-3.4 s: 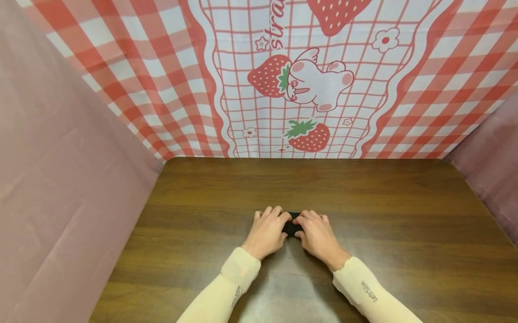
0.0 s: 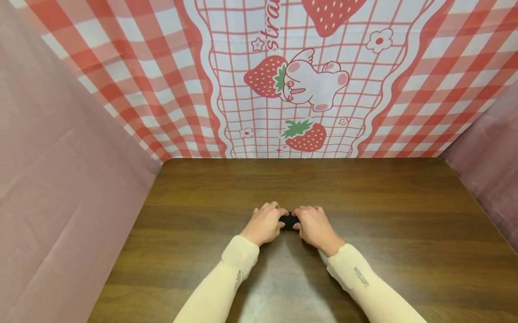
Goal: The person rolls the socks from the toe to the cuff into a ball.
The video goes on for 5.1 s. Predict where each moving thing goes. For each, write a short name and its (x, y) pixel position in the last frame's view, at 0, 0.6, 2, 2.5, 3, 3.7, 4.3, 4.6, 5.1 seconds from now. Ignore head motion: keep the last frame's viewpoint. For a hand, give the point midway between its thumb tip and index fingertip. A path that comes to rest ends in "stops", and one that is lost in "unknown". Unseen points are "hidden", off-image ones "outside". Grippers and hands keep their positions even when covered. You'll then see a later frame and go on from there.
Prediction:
black socks: (289, 222) (289, 222) (287, 217) (287, 217) (286, 217) (287, 218) (288, 221) (291, 223) (298, 228)

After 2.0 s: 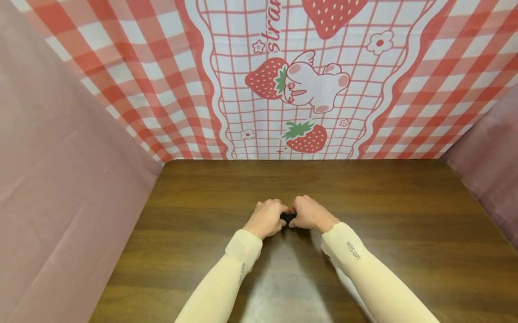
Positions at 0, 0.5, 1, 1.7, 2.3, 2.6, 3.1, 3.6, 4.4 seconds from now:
black socks: (288, 218) (288, 218) (287, 218) (287, 219) (289, 222) (292, 224) (299, 229) (306, 215) (305, 230)
left hand: (293, 218) (293, 218) (293, 218) (293, 218) (293, 221) (294, 222) (296, 221) (300, 200) (305, 215)
right hand: (299, 221) (299, 221) (298, 222) (296, 221) (299, 224) (299, 226) (299, 228) (306, 209) (309, 226)

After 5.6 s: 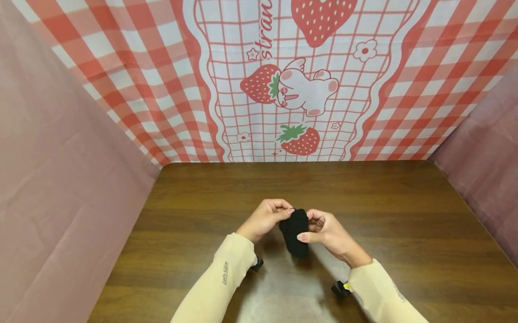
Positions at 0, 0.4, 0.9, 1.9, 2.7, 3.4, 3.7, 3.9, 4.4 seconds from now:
black socks: (295, 232) (295, 236) (294, 237) (296, 223) (299, 228) (304, 221) (310, 211) (314, 207) (315, 205)
right hand: (303, 231) (299, 236) (298, 228) (301, 215) (304, 221) (309, 211) (318, 206) (323, 203) (323, 201)

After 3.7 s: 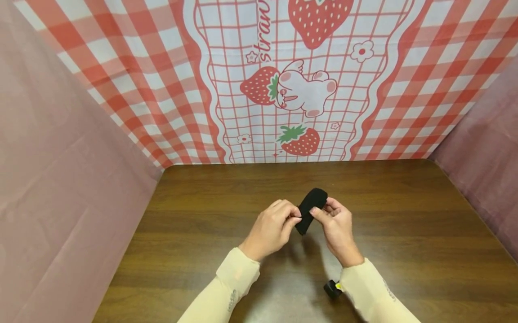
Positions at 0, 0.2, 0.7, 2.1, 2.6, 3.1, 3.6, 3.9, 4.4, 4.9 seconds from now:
left hand: (304, 216) (305, 219) (306, 214) (295, 207) (297, 214) (308, 223) (302, 218) (304, 219) (300, 216) (300, 220)
right hand: (318, 205) (322, 202) (323, 200) (309, 201) (317, 195) (317, 197) (312, 198) (310, 200) stops

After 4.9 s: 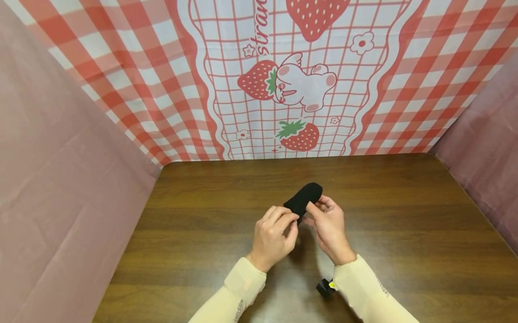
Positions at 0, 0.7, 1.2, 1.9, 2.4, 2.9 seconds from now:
black socks: (302, 202) (292, 214) (292, 217) (293, 223) stops
left hand: (300, 217) (293, 204) (295, 207) (296, 214) stops
right hand: (311, 199) (297, 209) (301, 210) (300, 216) stops

